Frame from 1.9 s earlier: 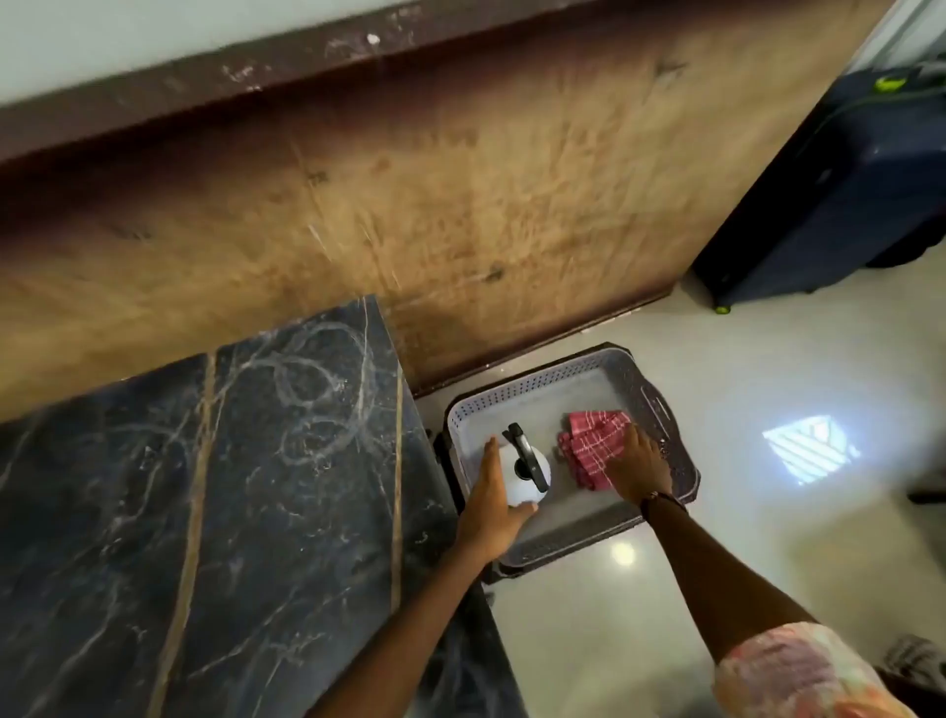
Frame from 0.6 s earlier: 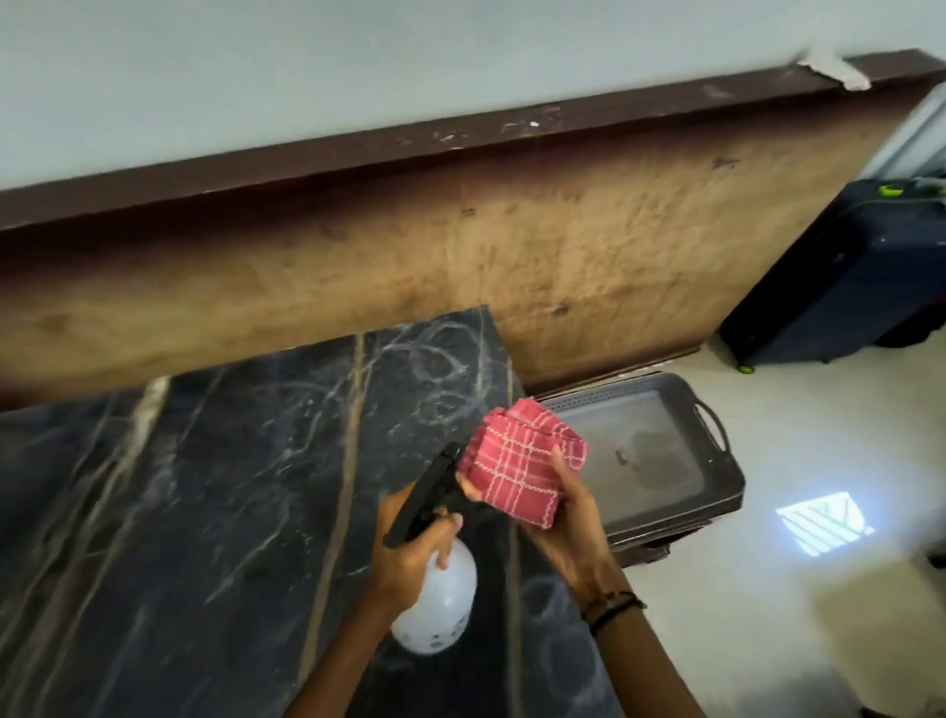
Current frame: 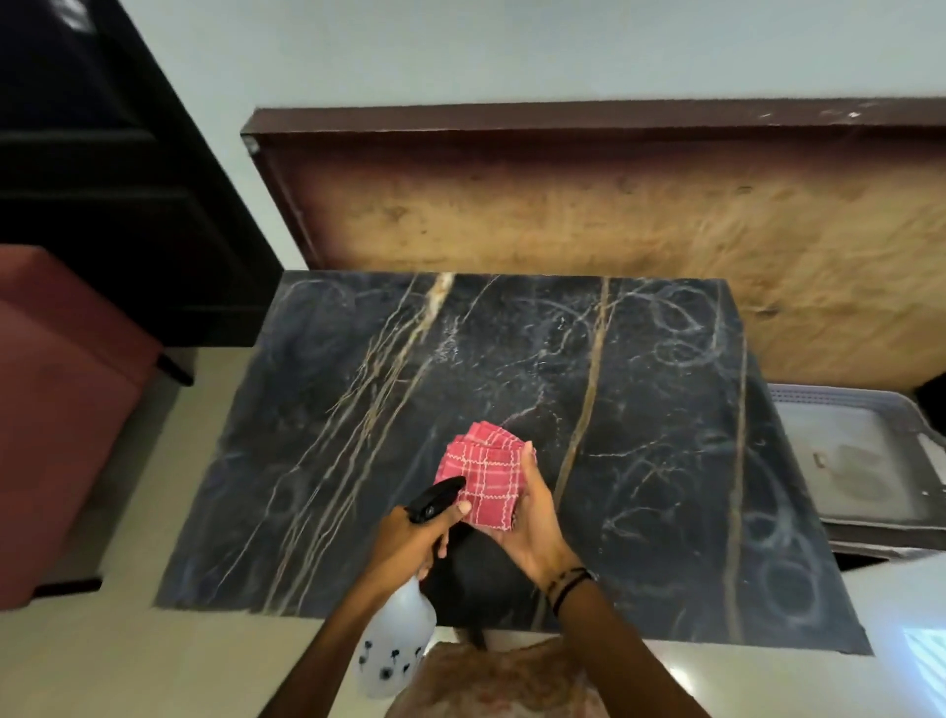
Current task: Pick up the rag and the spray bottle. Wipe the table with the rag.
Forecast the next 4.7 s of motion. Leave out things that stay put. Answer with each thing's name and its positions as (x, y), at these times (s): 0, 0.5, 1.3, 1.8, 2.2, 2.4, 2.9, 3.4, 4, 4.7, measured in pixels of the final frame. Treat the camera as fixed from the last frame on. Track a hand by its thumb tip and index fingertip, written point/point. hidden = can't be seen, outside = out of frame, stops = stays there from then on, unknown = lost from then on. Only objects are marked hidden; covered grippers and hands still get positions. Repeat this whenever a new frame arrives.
red checkered rag: (483, 475) (428, 518) (333, 579) (251, 535) (259, 557) (254, 557) (226, 549) (223, 472) (229, 453) (243, 411)
white spray bottle with black trigger: (401, 610) (340, 676) outside (76, 715) outside outside (20, 647) (19, 627) (31, 603) (105, 521)
left hand: (467, 505)/(448, 543) (407, 545)/(401, 571) (308, 648)/(312, 622) (167, 582)/(172, 586) (80, 567)/(74, 561) (78, 569)/(71, 568) (100, 535)/(101, 535) (100, 520)/(101, 517) (106, 499)/(109, 496) (158, 438)/(163, 440)
right hand: (524, 448)/(476, 453) (468, 483)/(420, 487) (376, 540)/(335, 540) (266, 509)/(255, 507) (226, 629)/(253, 558) (225, 612)/(248, 547) (208, 610)/(211, 558) (191, 522)/(213, 476) (198, 500)/(219, 452) (213, 452)/(231, 409)

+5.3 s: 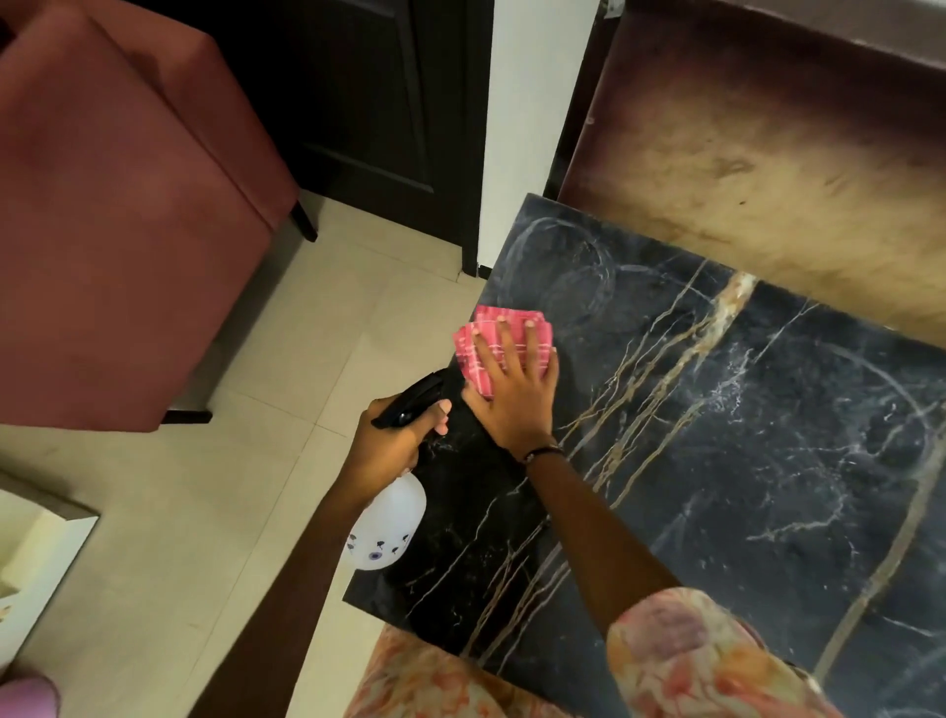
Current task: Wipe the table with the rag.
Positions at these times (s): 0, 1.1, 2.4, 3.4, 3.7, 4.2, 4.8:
red checkered rag: (504, 348) (571, 296) (647, 240) (734, 323) (725, 282) (744, 321) (690, 344)
white spray bottle with black trigger: (387, 494) (459, 394) (533, 361) (537, 367) (539, 370) (544, 420) (557, 480)
left hand: (443, 403)/(445, 416) (506, 310)/(501, 328) (582, 299)/(570, 297) (561, 321)/(578, 312) (565, 323)/(583, 313) (574, 375)/(594, 368) (597, 433)/(619, 425)
right hand: (464, 386)/(483, 340) (536, 333)/(552, 285) (596, 268)/(629, 221) (695, 351)/(716, 308) (673, 308)/(702, 268) (695, 337)/(714, 312) (642, 369)/(665, 331)

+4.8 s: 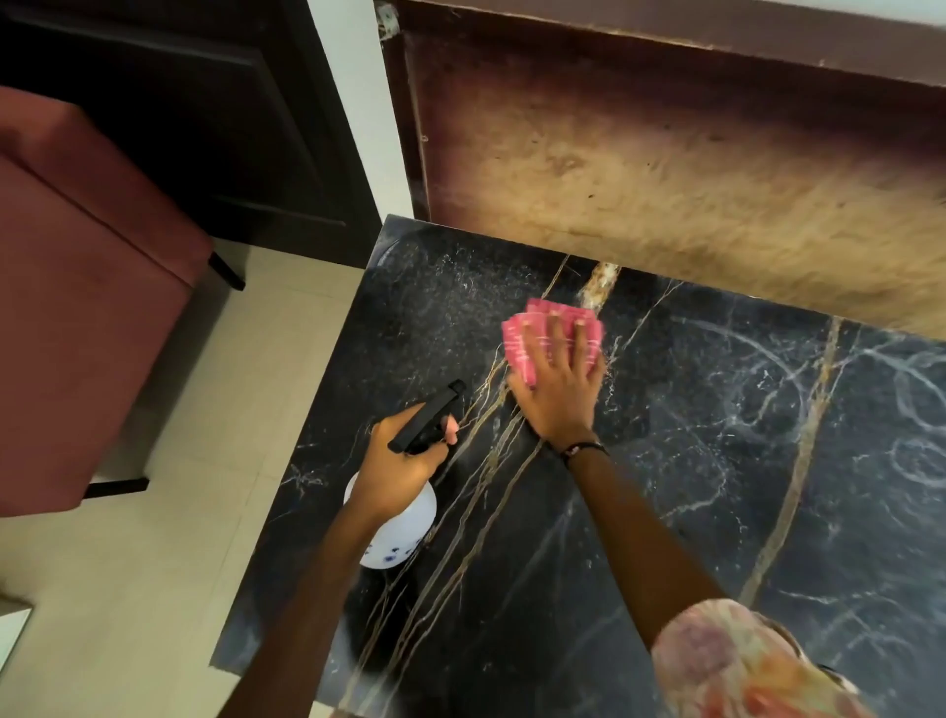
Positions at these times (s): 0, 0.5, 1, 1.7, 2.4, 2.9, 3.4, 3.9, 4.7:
red checkered rag: (551, 339) (571, 371) (554, 478) (525, 530) (483, 574) (424, 691) (430, 682) (504, 639) outside
white spray bottle with black trigger: (395, 499) (391, 505) (325, 595) (283, 693) outside outside outside outside outside
left hand: (439, 443)/(456, 432) (438, 447)/(452, 436) (370, 528)/(386, 521) (344, 614)/(357, 613) (289, 680)/(302, 677) outside outside outside (517, 713)/(541, 713)
right hand: (506, 371)/(531, 329) (520, 397)/(548, 357) (521, 524)/(536, 465) (490, 579)/(506, 512) (442, 625)/(463, 555) outside/(405, 693) outside/(412, 682) (467, 699)/(483, 624) outside

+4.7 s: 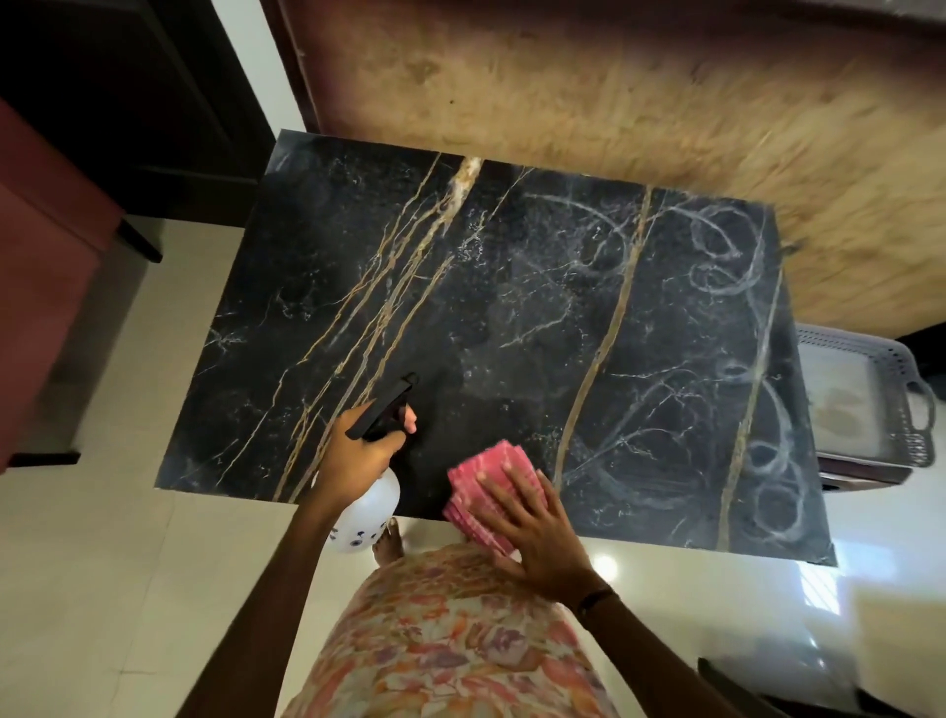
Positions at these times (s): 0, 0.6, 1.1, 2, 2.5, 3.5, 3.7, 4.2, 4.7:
red checkered rag: (492, 491) (505, 441) (475, 363) (539, 306) (522, 263) (509, 164) (482, 184) (565, 183) (625, 183)
white spray bottle with black trigger: (361, 487) (407, 443) (415, 422) (417, 327) (431, 266) (434, 237) (441, 236) (487, 241) (538, 250)
left hand: (397, 434)/(412, 427) (436, 394)/(448, 384) (448, 375)/(455, 377) (448, 294)/(461, 282) (467, 234)/(475, 228) (469, 206)/(478, 199) (480, 212)/(488, 205) (524, 214)/(537, 204) (572, 221)/(584, 214)
right hand: (486, 544)/(475, 494) (504, 494)/(485, 447) (462, 409)/(455, 365) (524, 342)/(525, 302) (509, 301)/(506, 266) (478, 185)/(499, 153) (468, 222)/(470, 198) (538, 211)/(551, 175) (596, 205)/(612, 170)

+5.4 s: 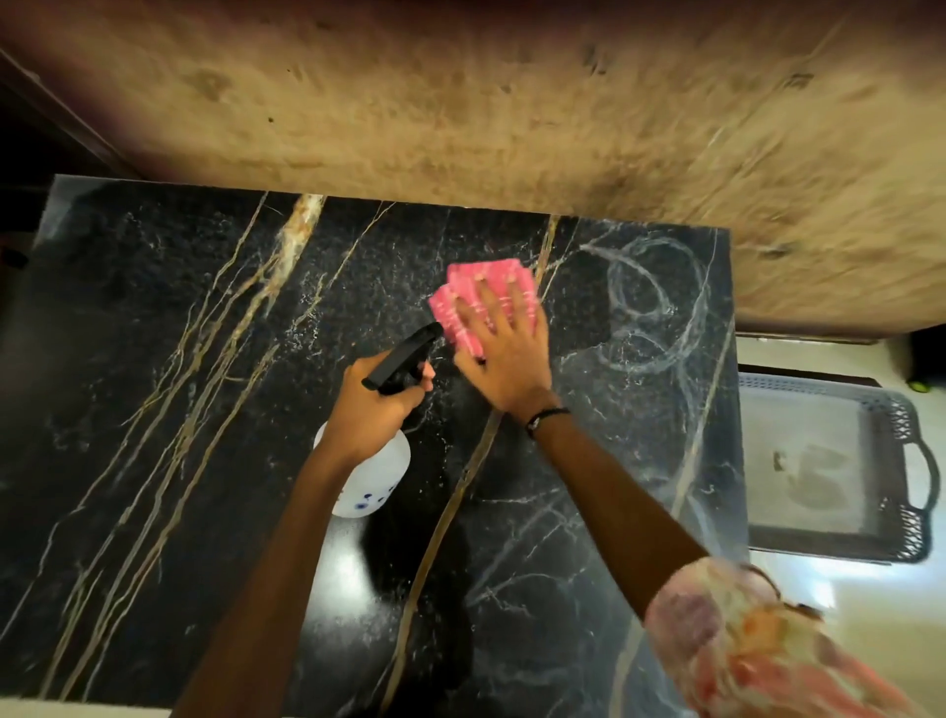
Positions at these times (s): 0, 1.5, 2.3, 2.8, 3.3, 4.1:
red checkered rag: (483, 303) (518, 511) (508, 539) (525, 688) (418, 700) (643, 648)
white spray bottle with black trigger: (367, 443) (329, 657) outside outside outside outside
left hand: (416, 388)/(431, 379) (386, 580)/(400, 569) (353, 716)/outside outside outside outside
right hand: (455, 348)/(466, 296) (506, 569)/(500, 506) (471, 590)/(486, 525) outside/(506, 678) outside/(400, 692) (615, 695)/(628, 628)

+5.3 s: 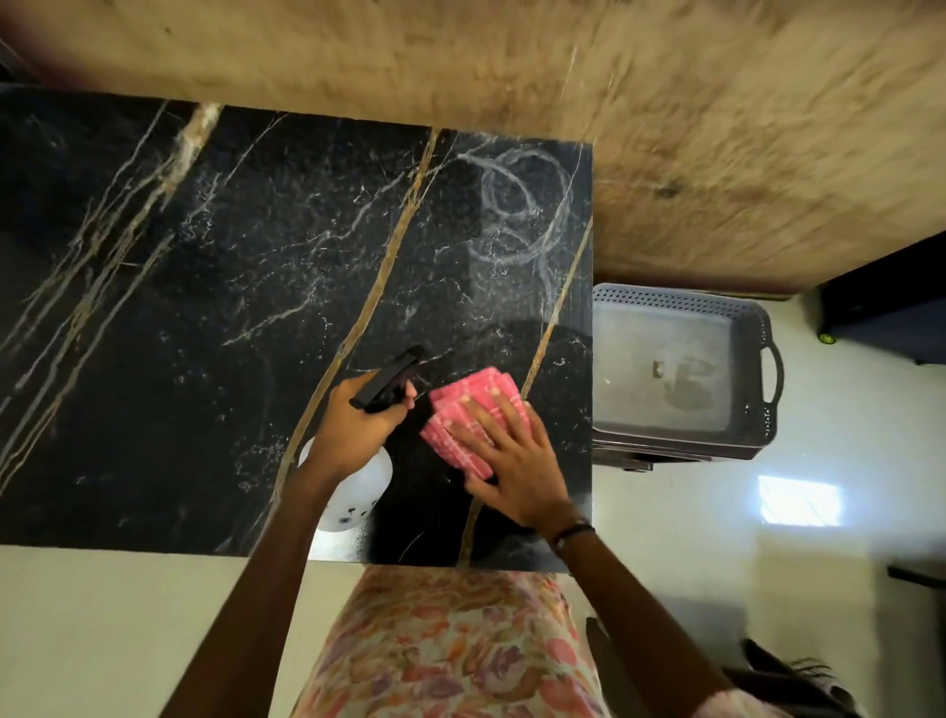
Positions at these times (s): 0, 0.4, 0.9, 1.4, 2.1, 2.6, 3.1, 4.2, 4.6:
red checkered rag: (475, 419) (507, 306) (556, 301) (550, 296) (559, 220) (478, 146) (536, 173) (571, 252) (571, 142)
white spray bottle with black trigger: (350, 463) (357, 433) (377, 373) (391, 325) (411, 247) (418, 230) stops
left hand: (406, 405)/(416, 397) (406, 378)/(418, 370) (423, 325)/(434, 316) (437, 279)/(449, 271) (455, 201)/(465, 195) (471, 182)/(469, 185) (458, 186)/(469, 177) (447, 190)/(461, 180) (451, 187)/(461, 180)
right hand: (464, 470)/(457, 417) (474, 345)/(489, 298) (526, 341)/(539, 295) (531, 339)/(534, 291) (536, 257)/(545, 215) (457, 177)/(458, 151) (507, 210)/(519, 175) (535, 276)/(562, 246) (534, 160)/(566, 130)

